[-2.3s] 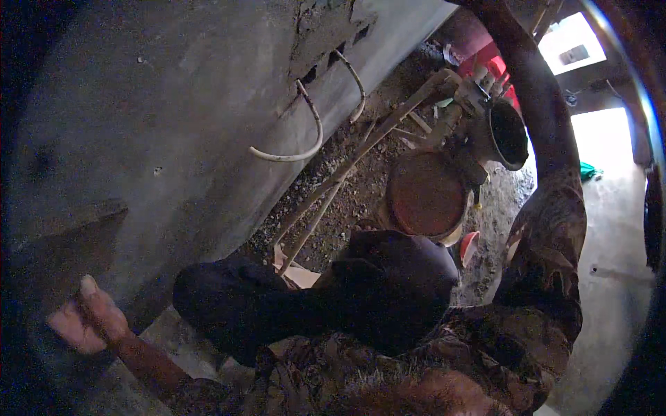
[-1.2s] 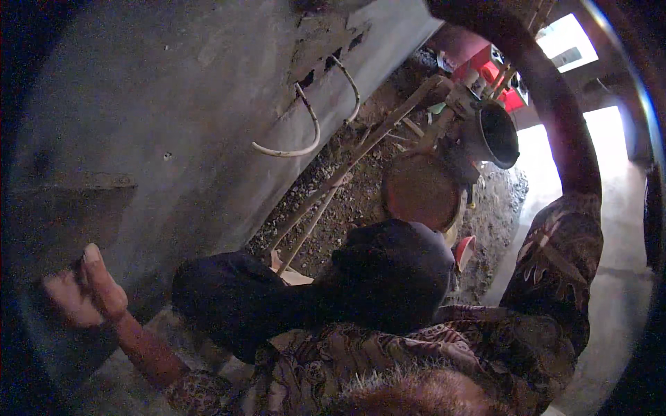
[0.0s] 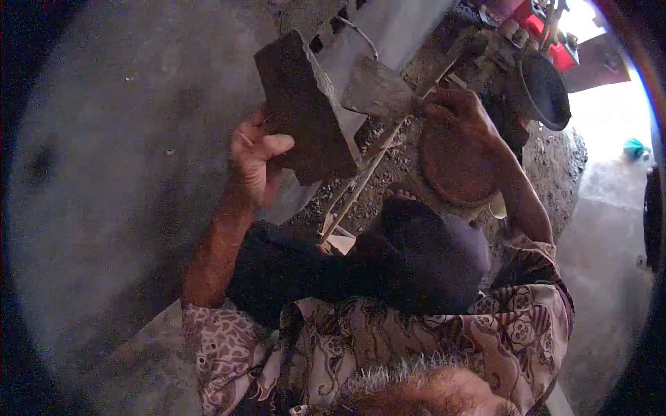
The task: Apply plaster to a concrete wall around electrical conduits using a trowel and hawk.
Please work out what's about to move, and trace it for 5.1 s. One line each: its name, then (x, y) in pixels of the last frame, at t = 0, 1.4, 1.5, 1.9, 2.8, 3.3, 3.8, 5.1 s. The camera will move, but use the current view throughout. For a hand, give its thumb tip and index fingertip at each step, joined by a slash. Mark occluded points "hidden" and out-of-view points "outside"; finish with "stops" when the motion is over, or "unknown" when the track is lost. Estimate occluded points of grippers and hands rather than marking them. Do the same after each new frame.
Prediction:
rectangular wooden plastering float (hawk): (307, 106) (335, 86) (313, 72) (308, 67) (336, 97) (344, 108) (349, 112) (184, 134)
metal trowel: (383, 92) (375, 35) (379, 27) (383, 105) (374, 66) (357, 61) (349, 44) (356, 57)
left hand: (289, 137)/(295, 103) (335, 118)/(326, 79) (315, 106)/(307, 69) (297, 93)/(298, 58) (322, 119)/(330, 82) (319, 128)/(333, 95) (325, 128)/(337, 90) (197, 167)/(181, 152)
right hand: (425, 108)/(419, 103) (413, 65)/(402, 73) (423, 72)/(411, 78) (433, 138)/(417, 140) (428, 100)/(420, 81) (408, 100)/(404, 83) (405, 82)/(394, 88) (376, 87)/(370, 93)

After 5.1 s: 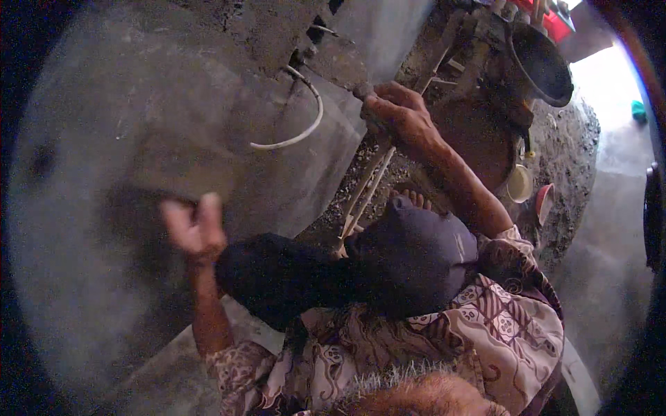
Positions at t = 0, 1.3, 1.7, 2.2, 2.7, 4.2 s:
rectangular wooden plastering float (hawk): (185, 172) (120, 243) (119, 223) (87, 242) (162, 203) (343, 36)
metal trowel: (341, 67) (258, 51) (385, 71) (500, 123) (482, 163) (480, 161)
left hand: (203, 201)/(186, 189) (132, 247)/(126, 243) (129, 236)/(122, 227) (112, 242)/(98, 254) (179, 229)/(167, 214) unknown
right hand: (366, 96)/(363, 101) (288, 35)/(280, 33) outside (497, 148)/(508, 134) (488, 192)/(494, 179) (351, 17)/(365, 9)

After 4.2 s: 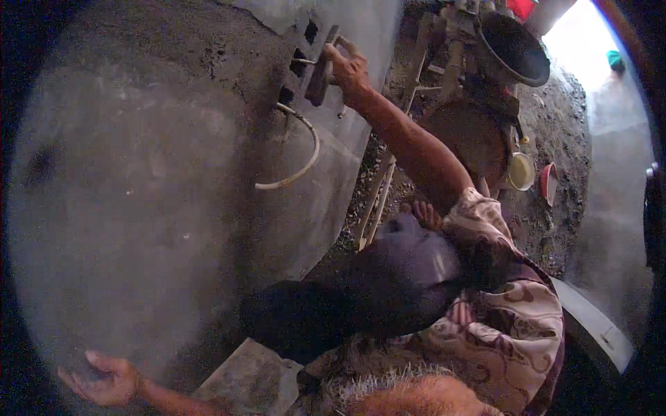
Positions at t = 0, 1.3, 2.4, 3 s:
rectangular wooden plastering float (hawk): (323, 67) (297, 53) (294, 75) (264, 47)
left hand: (86, 349)/(69, 359) (89, 341)/(59, 345) stops
right hand: (325, 48)/(337, 36) (296, 36)/(305, 34) (294, 59)/(306, 49) (259, 53)/(261, 26)

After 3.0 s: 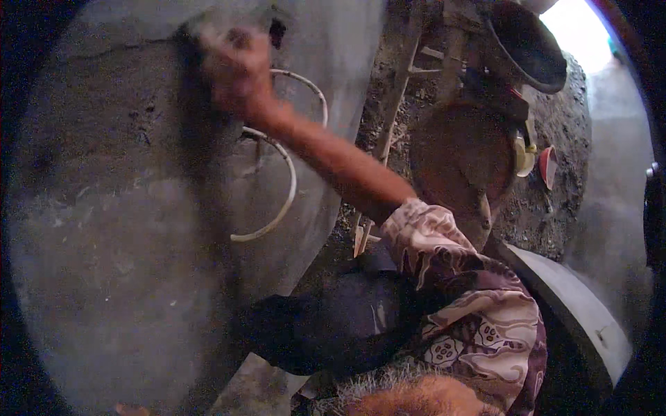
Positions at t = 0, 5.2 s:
rectangular wooden plastering float (hawk): (216, 62) (271, 70)
right hand: (213, 70)/(208, 37) (260, 65)/(274, 56)

